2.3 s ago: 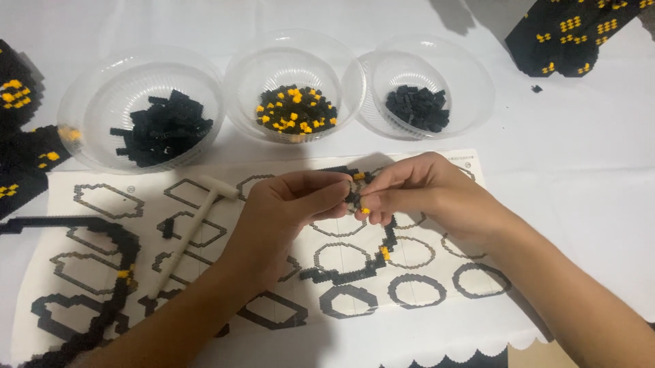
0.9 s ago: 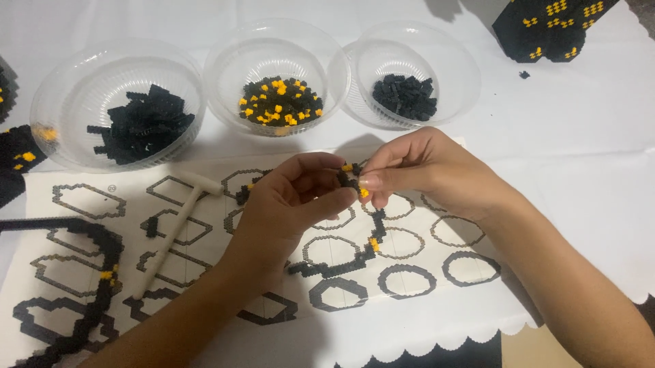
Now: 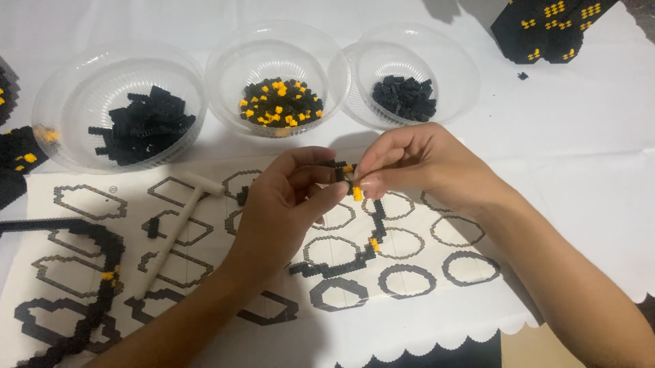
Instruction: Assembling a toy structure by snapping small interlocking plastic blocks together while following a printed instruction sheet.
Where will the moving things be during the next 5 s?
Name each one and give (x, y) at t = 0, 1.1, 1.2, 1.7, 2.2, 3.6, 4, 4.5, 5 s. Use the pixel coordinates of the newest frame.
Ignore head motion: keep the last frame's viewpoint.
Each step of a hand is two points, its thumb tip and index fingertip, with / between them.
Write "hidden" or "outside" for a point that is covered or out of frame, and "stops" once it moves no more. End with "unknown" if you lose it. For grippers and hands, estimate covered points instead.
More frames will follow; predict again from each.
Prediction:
small black and yellow block assembly: (349, 184) (325, 206) (325, 206) (325, 206) (325, 206) (325, 206) (322, 208) (335, 197) (355, 148)
small white plastic hammer: (175, 234) hidden hidden (194, 220) (279, 201) hidden hidden (242, 229) (242, 229)
left hand: (343, 189)/(334, 160) (303, 187)/(300, 165) (276, 173)/(262, 177) (224, 200)/(194, 213) (298, 202)/(292, 209) (283, 202)/(267, 201) (324, 225)/(334, 190) (332, 210)/(344, 188) (322, 164)/(322, 123)
right hand: (366, 185)/(360, 177) (365, 175)/(357, 165) (376, 151)/(368, 141) (380, 134)/(373, 135) (360, 196)/(348, 172) (390, 118)/(388, 110) (383, 125)/(380, 118) (403, 101)/(398, 95) (361, 162)/(349, 150)

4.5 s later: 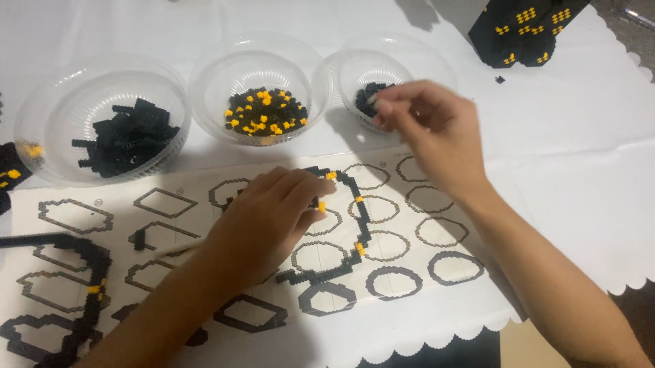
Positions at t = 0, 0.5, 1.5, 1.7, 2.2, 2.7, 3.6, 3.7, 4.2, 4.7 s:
small black and yellow block assembly: (317, 202) (334, 154) (379, 96) (387, 91) (380, 99) (335, 167) (325, 193) (324, 194) (324, 196) (323, 200)
tiny yellow block: hidden hidden hidden hidden (283, 148) (295, 161) (315, 185) (316, 186) (315, 189) (315, 194)
left hand: (317, 216)/(327, 194) (303, 171)/(301, 132) (279, 167)/(275, 147) (273, 158)/(274, 148) (274, 150)/(274, 155) (294, 177)/(293, 156) (310, 190)/(319, 172) (311, 190)/(319, 172) (313, 194)/(319, 176) (312, 197)/(318, 180)
right hand: (380, 107)/(375, 102) (343, 167)/(331, 156) (380, 113)/(378, 107) (389, 106)/(390, 98) (380, 113)/(377, 109) (347, 187)/(336, 179) (346, 218)/(336, 208) (346, 218)/(335, 208) (342, 209)/(323, 206) (346, 213)/(322, 211)

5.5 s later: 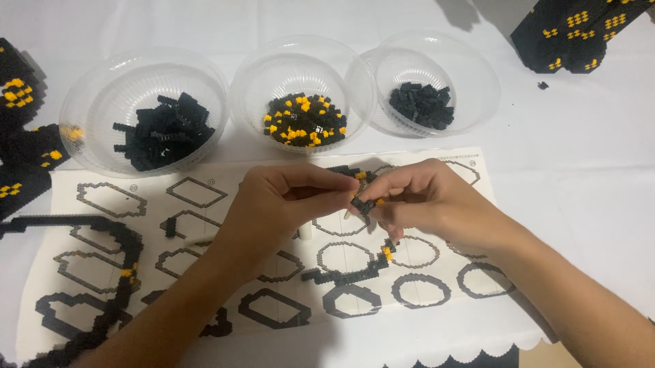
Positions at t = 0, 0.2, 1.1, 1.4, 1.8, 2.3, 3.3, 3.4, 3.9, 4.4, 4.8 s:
small black and yellow block assembly: (363, 204) (365, 206) (384, 205) (384, 204) (365, 207) (343, 217) (336, 218) stops
small white plastic hammer: (250, 236) (250, 236) (250, 236) (250, 236) (250, 236) (250, 236) (296, 216) (299, 215) (307, 214) (295, 211) (304, 209)
tiny yellow block: hidden hidden hidden hidden (360, 198) (333, 212) (326, 221) stops
left hand: (349, 200)/(355, 183) (350, 200)/(357, 183) (371, 205)/(375, 188) (370, 205)/(374, 184) (356, 197)/(362, 180) (298, 228)/(286, 210) (312, 213)/(300, 228) (316, 213)/(302, 228) (325, 217)/(307, 230) (318, 206)/(311, 218) (323, 212)/(313, 225)
right hand: (379, 215)/(355, 210) (380, 217)/(356, 213) (401, 202)/(374, 203) (399, 202)/(373, 205) (383, 214)/(363, 218) (355, 221)/(348, 221) (353, 212)/(344, 208) (355, 211)/(346, 206) (356, 208)/(346, 207) (354, 213)/(343, 203) (356, 210)/(343, 196)

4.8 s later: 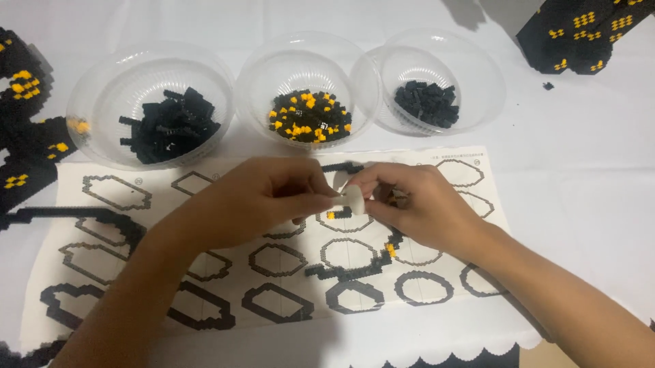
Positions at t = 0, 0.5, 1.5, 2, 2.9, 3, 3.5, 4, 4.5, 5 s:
small black and yellow block assembly: (342, 212) (343, 210) (358, 185) (356, 180) (365, 182) (368, 185) (370, 182) (369, 179) (372, 170) (373, 172)
small white plastic hammer: (312, 202) (300, 177) hidden hidden (297, 186) stops
tiny yellow block: (331, 215) (330, 214) (359, 169) (355, 165) (362, 167) (365, 170) (368, 167) (366, 163) (374, 152) (373, 156)
left hand: (330, 207)/(319, 219) (320, 172)/(309, 187) (342, 188)/(347, 185) (348, 189)/(350, 186) (354, 193)/(358, 192) (360, 195)/(360, 194) (352, 182)/(346, 175) (322, 163)/(317, 156) (318, 177)/(321, 159) (315, 183)/(328, 148)
right hand: (361, 206)/(350, 192) (358, 211)/(350, 198) (370, 202)/(369, 189) (388, 179)/(383, 165) (395, 167)/(383, 162) (380, 186)/(366, 174) (378, 188)/(371, 172) (374, 180)/(368, 170) (378, 169)/(369, 162) (378, 170)/(365, 156)

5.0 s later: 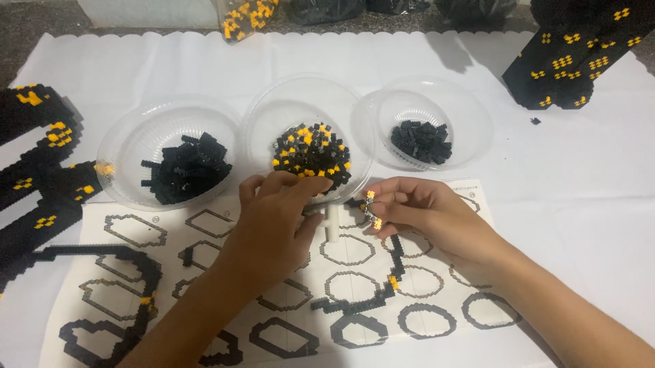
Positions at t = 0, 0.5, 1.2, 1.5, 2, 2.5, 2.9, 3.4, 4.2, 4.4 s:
small black and yellow block assembly: (370, 210) (372, 209) (402, 176) (401, 177) (401, 176) (399, 178) (407, 173) (403, 177) (408, 176) (409, 179)
tiny yellow block: (370, 194) (372, 194) (404, 158) (403, 159) (403, 159) (401, 161) (409, 155) (404, 161) stops
tiny black block: hidden hidden hidden hidden hidden hidden (330, 182) (337, 196) (348, 221) (349, 221)
left hand: (317, 220)/(329, 187) (322, 218)/(329, 194) (327, 212)/(330, 197) (326, 214)/(333, 196) (326, 205)/(329, 196) (322, 189)/(326, 191) (319, 183)/(326, 182) (328, 193)/(338, 193) (351, 221)/(353, 219) (354, 228)/(357, 215)
right hand: (375, 208)/(364, 194) (380, 209)/(366, 199) (408, 175)/(402, 169) (409, 175)/(402, 169) (407, 176)/(400, 169) (409, 176)/(398, 171) (411, 171)/(402, 167) (407, 175)/(397, 172) (409, 172)/(402, 172) (408, 175)/(403, 177)

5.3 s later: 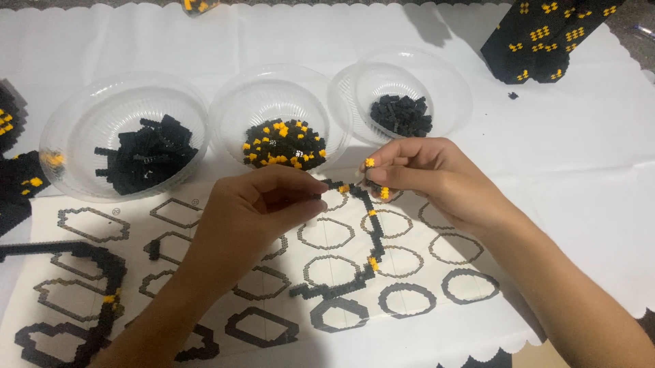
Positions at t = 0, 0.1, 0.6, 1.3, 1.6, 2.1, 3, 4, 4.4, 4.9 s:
small black and yellow block assembly: (374, 178) (374, 178) (376, 179) (373, 187) (372, 188) (362, 227) (419, 170) (353, 237) stops
tiny yellow block: (369, 163) (370, 163) (373, 164) (371, 170) (370, 172) (354, 217) (419, 152) (348, 229) stops
tiny black block: (319, 196) (319, 196) hidden hidden hidden hidden hidden hidden (344, 223) hidden
left hand: (321, 208)/(324, 190) (321, 211)/(324, 192) (330, 215)/(334, 202) (337, 217)/(340, 208) (334, 221)/(338, 201) (339, 228)/(352, 225) (328, 212)/(339, 202) (335, 216)/(340, 203) (338, 223)/(350, 220) (343, 223)/(351, 220)
right hand: (374, 175)/(365, 173) (374, 175)/(365, 173) (375, 175)/(370, 175) (370, 180)/(366, 184) (369, 181)/(366, 189) (361, 229)/(349, 231) (424, 167)/(415, 167) (354, 242)/(351, 240) (353, 242)/(352, 245) (353, 243)/(349, 246)

